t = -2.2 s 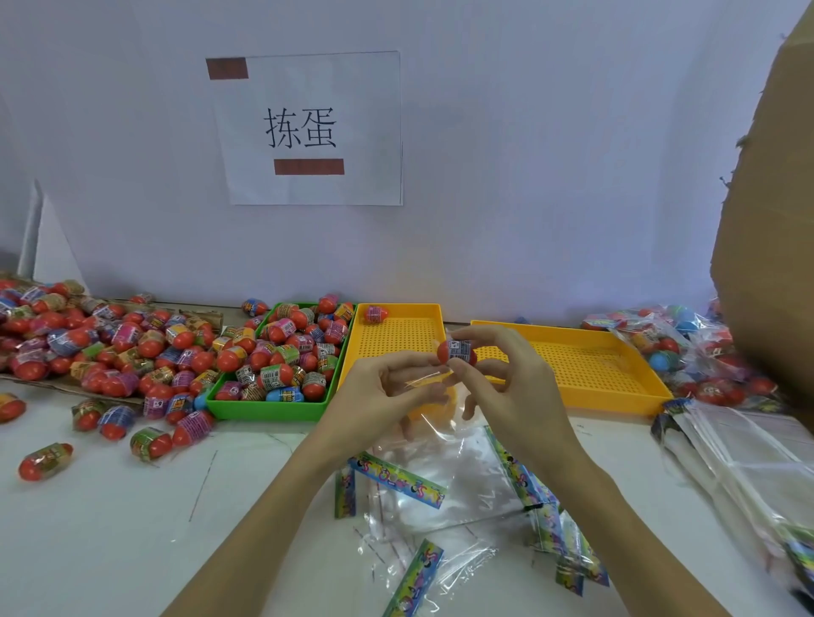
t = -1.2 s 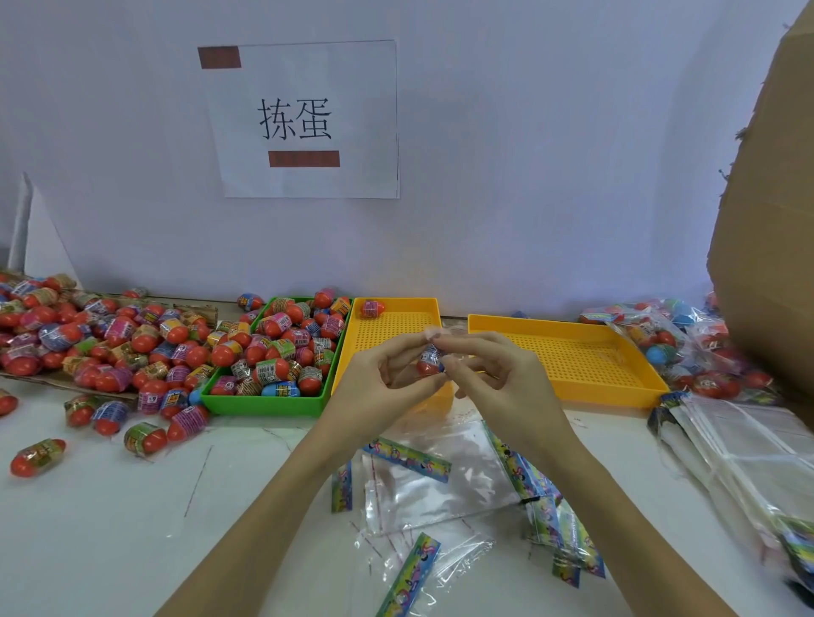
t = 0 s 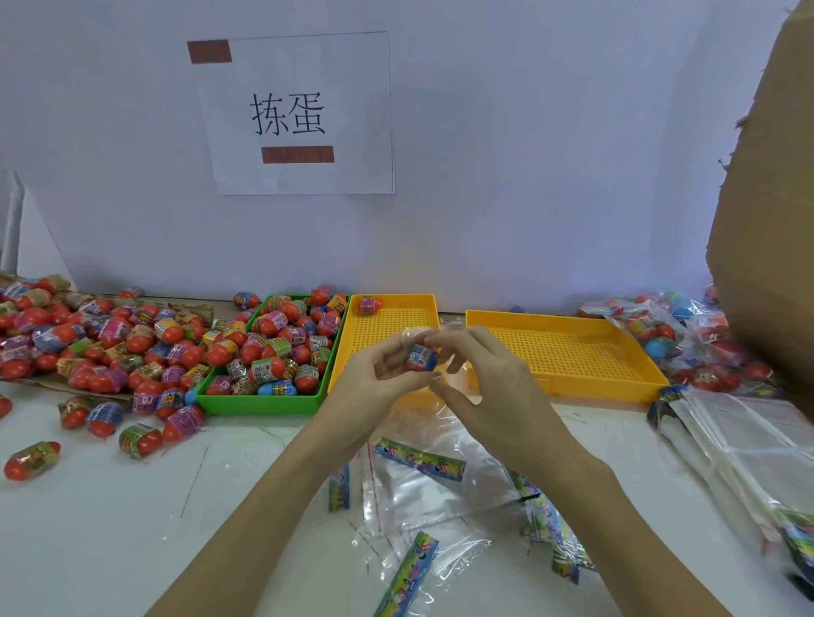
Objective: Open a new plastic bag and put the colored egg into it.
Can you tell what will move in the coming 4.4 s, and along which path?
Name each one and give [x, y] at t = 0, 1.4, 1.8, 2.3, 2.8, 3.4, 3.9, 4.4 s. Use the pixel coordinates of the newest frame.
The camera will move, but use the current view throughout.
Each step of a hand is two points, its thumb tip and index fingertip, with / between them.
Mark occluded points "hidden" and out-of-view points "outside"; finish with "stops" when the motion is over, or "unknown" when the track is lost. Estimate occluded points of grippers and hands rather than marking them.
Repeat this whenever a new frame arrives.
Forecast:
clear plastic bag with colorful header: [425, 415] [413, 403] [425, 413] [438, 388] [434, 396] [426, 400] [432, 392] [444, 406]
red egg with blue wrapper: [421, 359] [416, 411] [434, 419] [454, 396] [451, 406] [438, 409] [465, 405] [466, 414]
left hand: [438, 370]/[440, 329] [409, 329]/[432, 330] [409, 339]/[407, 380] [447, 364]/[423, 369] [430, 361]/[420, 365] [425, 358]/[415, 362] [383, 314]/[391, 330] [393, 301]/[382, 290]
right hand: [432, 381]/[423, 341] [426, 383]/[424, 381] [449, 358]/[449, 357] [474, 336]/[475, 333] [449, 359]/[453, 348] [444, 365]/[447, 340] [457, 350]/[456, 341] [457, 354]/[449, 354]

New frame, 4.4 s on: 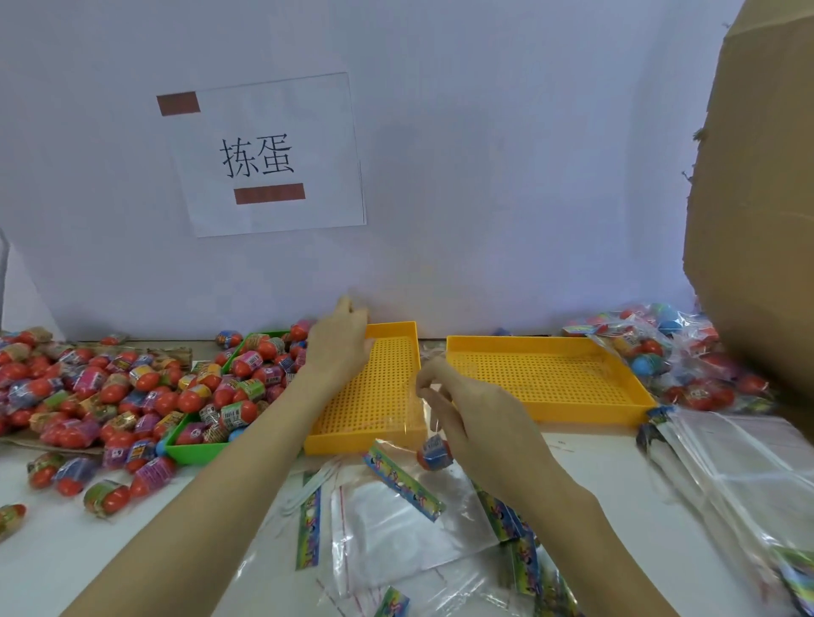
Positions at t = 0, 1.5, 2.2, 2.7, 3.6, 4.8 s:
clear plastic bag with colorful header: [413, 445] [413, 477] [423, 479] [417, 469] [416, 461] [391, 471]
red egg with blue wrapper: [436, 453] [429, 477] [444, 475] [432, 476] [429, 467] [409, 482]
red egg with pink wrapper: hidden [381, 380] [405, 398] [410, 400] [409, 398] [389, 461]
left hand: [371, 331]/[360, 321] [384, 383]/[379, 361] [406, 423]/[410, 367] [392, 408]/[401, 361] [381, 401]/[398, 370] [373, 384]/[375, 390]
right hand: [424, 389]/[418, 388] [409, 417]/[382, 414] [412, 393]/[411, 374] [410, 404]/[406, 388] [404, 409]/[404, 388] [386, 432]/[388, 434]

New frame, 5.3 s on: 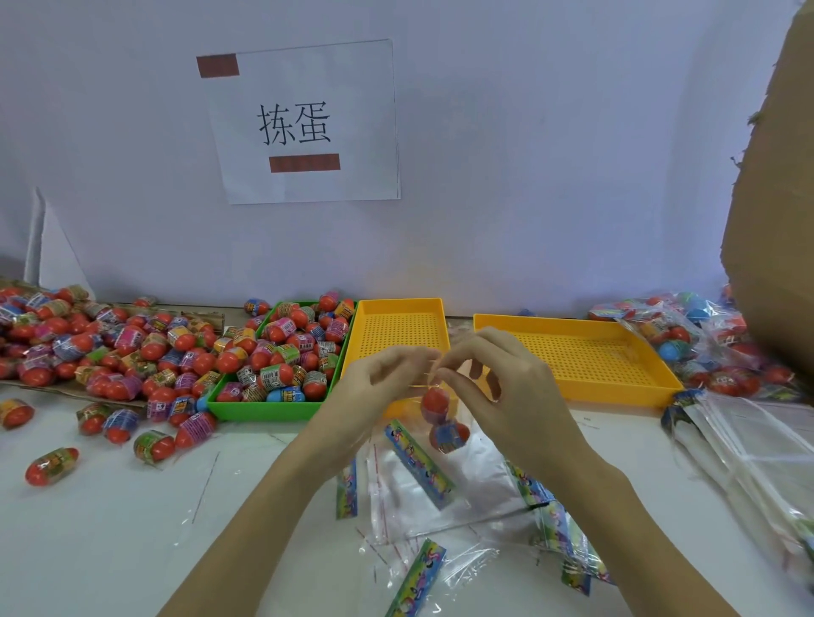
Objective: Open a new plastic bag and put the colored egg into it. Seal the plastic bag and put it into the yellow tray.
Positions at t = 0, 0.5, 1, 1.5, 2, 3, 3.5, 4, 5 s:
clear plastic bag with colorful header: [429, 426] [429, 402] [443, 418] [412, 416] [419, 416] [318, 324] [320, 323] [327, 325] [391, 368]
red egg with blue wrapper: [449, 435] [444, 415] [464, 423] [427, 437] [436, 441] [328, 320] hidden hidden hidden
red egg with pink wrapper: [435, 405] [425, 383] [434, 414] [398, 435] [406, 436] [294, 333] [295, 336] [304, 337] [380, 377]
red egg with green wrapper: hidden hidden hidden hidden hidden hidden hidden [397, 320] [480, 313]
left hand: [429, 342]/[444, 353] [450, 397]/[445, 362] [442, 368]/[443, 360] [394, 353]/[398, 361] [395, 336]/[401, 352] [338, 311]/[338, 305] [338, 318]/[349, 309] [348, 324]/[351, 318] [418, 378]/[403, 343]
right hand: [445, 371]/[447, 371] [462, 366]/[458, 370] [463, 370]/[457, 369] [440, 388]/[434, 388] [446, 383]/[440, 384] [403, 376]/[375, 365] unknown

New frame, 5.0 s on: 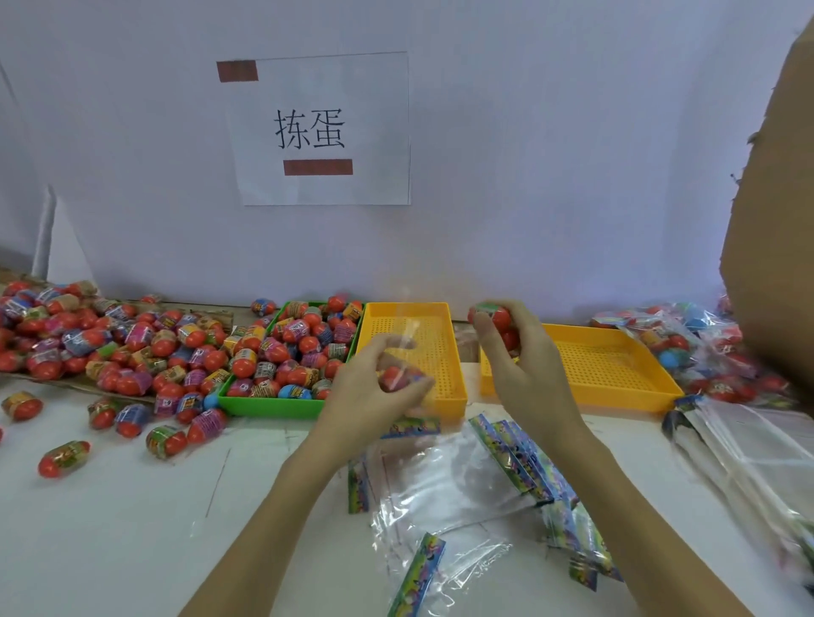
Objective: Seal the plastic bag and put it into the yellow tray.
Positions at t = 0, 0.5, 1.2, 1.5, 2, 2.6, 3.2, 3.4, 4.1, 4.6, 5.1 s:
clear plastic bag with colorful header: [404, 369] [400, 365] [415, 393] [413, 400] [378, 373] [402, 386] [413, 391] [413, 389] [422, 380] [419, 387] [413, 387]
red egg with blue wrapper: hidden hidden [425, 413] [423, 421] [396, 382] [413, 406] [426, 417] [426, 414] [429, 409] [431, 412] [425, 407]
red egg with pink wrapper: [393, 378] [380, 372] [376, 384] [375, 389] [372, 399] [389, 414] hidden hidden hidden hidden [400, 415]
red egg with green wrapper: [493, 317] [471, 329] [408, 378] [409, 383] [359, 357] [388, 374] [407, 380] [410, 380] [408, 376] [412, 378] [398, 374]
red egg with olive wrapper: [510, 338] [445, 392] [445, 392] [445, 392] [445, 392] [470, 342] [439, 333] [441, 341] [438, 354] [431, 360] [424, 365]
left hand: [431, 379]/[416, 345] [421, 371]/[408, 335] [446, 379]/[441, 352] [443, 385]/[439, 373] [404, 346]/[381, 359] [430, 369]/[412, 353] [453, 382]/[432, 339] [451, 383]/[433, 339] [447, 378]/[435, 332] [449, 381]/[437, 336] [437, 360]/[428, 337]
right hand: [477, 314]/[471, 319] [462, 319]/[449, 319] [437, 345]/[422, 359] [426, 369]/[426, 366] [447, 375]/[431, 366] [471, 337]/[466, 323] [451, 339]/[441, 320] [450, 348]/[437, 324] [435, 357]/[431, 336] [436, 354]/[436, 349] [460, 328]/[464, 300]

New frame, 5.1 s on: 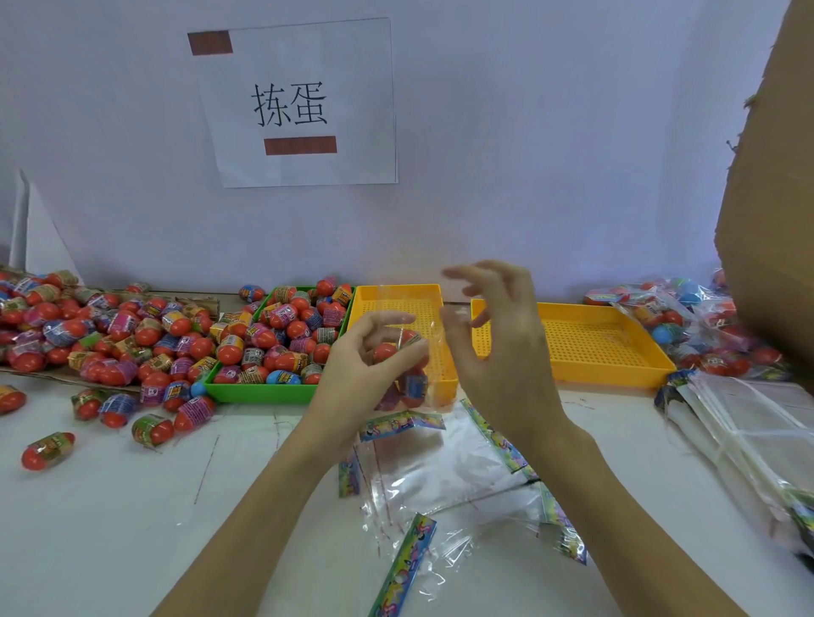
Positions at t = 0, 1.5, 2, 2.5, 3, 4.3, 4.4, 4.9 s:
clear plastic bag with colorful header: [401, 368] [439, 372] [426, 370] [432, 379] [430, 380] [431, 374] [429, 374] [436, 370]
red egg with blue wrapper: [413, 388] [458, 389] [442, 385] [448, 391] [450, 389] [444, 383] [442, 383] [449, 378]
red egg with pink wrapper: [388, 397] [429, 390] [410, 389] [417, 397] [419, 395] [412, 386] [410, 386] [420, 382]
red egg with green wrapper: [385, 355] [429, 362] [413, 360] [417, 367] [419, 364] [418, 359] [414, 359] [422, 356]
red egg with olive wrapper: [411, 345] [445, 349] [438, 344] [440, 349] [443, 351] [442, 345] [440, 346] [445, 340]
left hand: [425, 340]/[415, 317] [409, 335]/[404, 328] [383, 331]/[388, 332] [384, 340]/[388, 334] [387, 341]/[392, 330] [396, 341]/[395, 326] [394, 338]/[395, 322] [408, 348]/[407, 342]
right hand: [446, 306]/[451, 277] [457, 321]/[444, 328] [465, 320]/[465, 323] [467, 327]/[463, 328] [474, 327]/[465, 325] [464, 341]/[462, 327] [468, 341]/[462, 324] [467, 332]/[458, 314]

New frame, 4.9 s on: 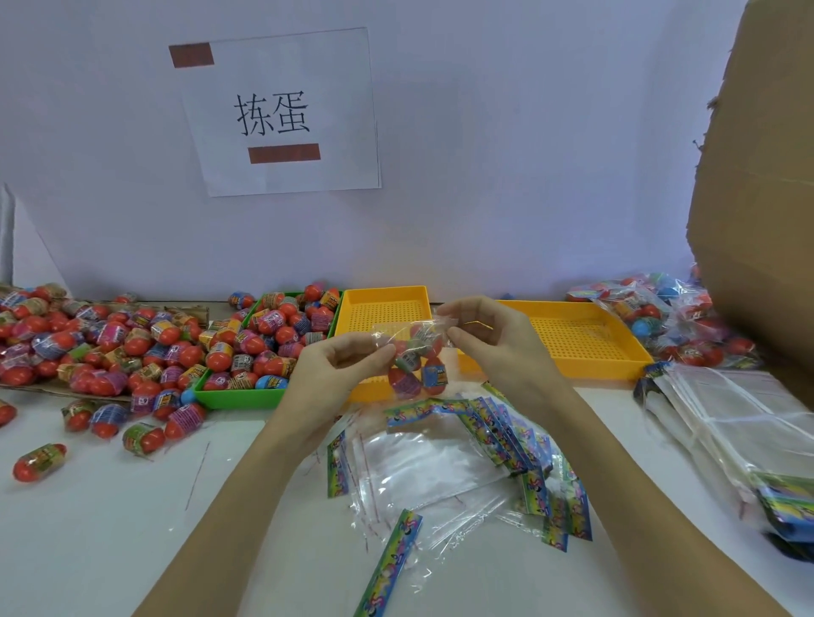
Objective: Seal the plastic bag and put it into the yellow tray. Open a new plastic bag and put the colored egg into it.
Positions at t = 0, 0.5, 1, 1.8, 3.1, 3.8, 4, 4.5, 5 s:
clear plastic bag with colorful header: [417, 369] [401, 373] [539, 267] [674, 302] stops
red egg with blue wrapper: [432, 377] [415, 385] hidden hidden hidden hidden hidden hidden hidden
red egg with pink wrapper: [404, 382] [381, 387] hidden hidden hidden hidden hidden hidden hidden
handful of colored eggs: hidden hidden hidden [269, 336] [373, 338] [384, 350] stops
handful of colored eggs: hidden hidden hidden hidden hidden [306, 340] [301, 343] [304, 345] [360, 346]
clear plastic bag with colorful header: hidden [425, 458] [425, 458] [425, 458] [425, 458] [425, 458] [411, 441] [413, 360] [417, 339]
left hand: [391, 348]/[391, 343] [367, 353]/[373, 345] [342, 318]/[352, 319] [309, 318]/[262, 292] [369, 289]/[389, 280] [344, 328]/[328, 326] [340, 334]/[330, 333] [331, 320]/[322, 364] [330, 281]/[368, 283]
right hand: [449, 331]/[439, 314] [429, 339]/[423, 340] [570, 288]/[567, 287] [465, 330]/[451, 330] [432, 351]/[417, 355] [414, 430]/[420, 415] [414, 444]/[415, 412] [437, 369]/[447, 374] [454, 342]/[453, 352]

